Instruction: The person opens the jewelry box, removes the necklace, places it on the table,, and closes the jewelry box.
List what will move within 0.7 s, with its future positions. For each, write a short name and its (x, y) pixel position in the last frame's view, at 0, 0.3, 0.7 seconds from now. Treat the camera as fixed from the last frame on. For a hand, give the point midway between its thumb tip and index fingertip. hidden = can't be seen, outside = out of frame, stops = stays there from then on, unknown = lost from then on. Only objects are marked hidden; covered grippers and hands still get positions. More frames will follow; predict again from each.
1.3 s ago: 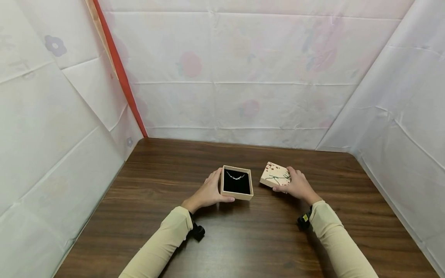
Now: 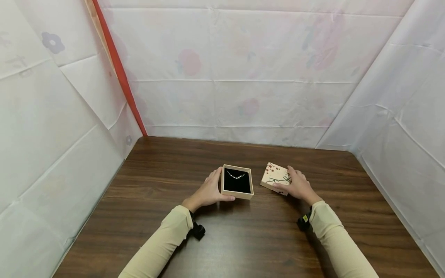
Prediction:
right hand: (276, 175) (276, 171) (274, 165)

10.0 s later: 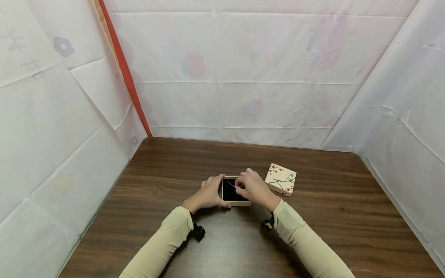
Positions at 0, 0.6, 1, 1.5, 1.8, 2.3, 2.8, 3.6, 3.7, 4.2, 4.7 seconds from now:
left hand: (223, 190) (222, 189) (221, 189) (221, 189) (221, 184) (221, 181) (221, 182) (220, 179) (220, 179) (217, 177) (218, 176)

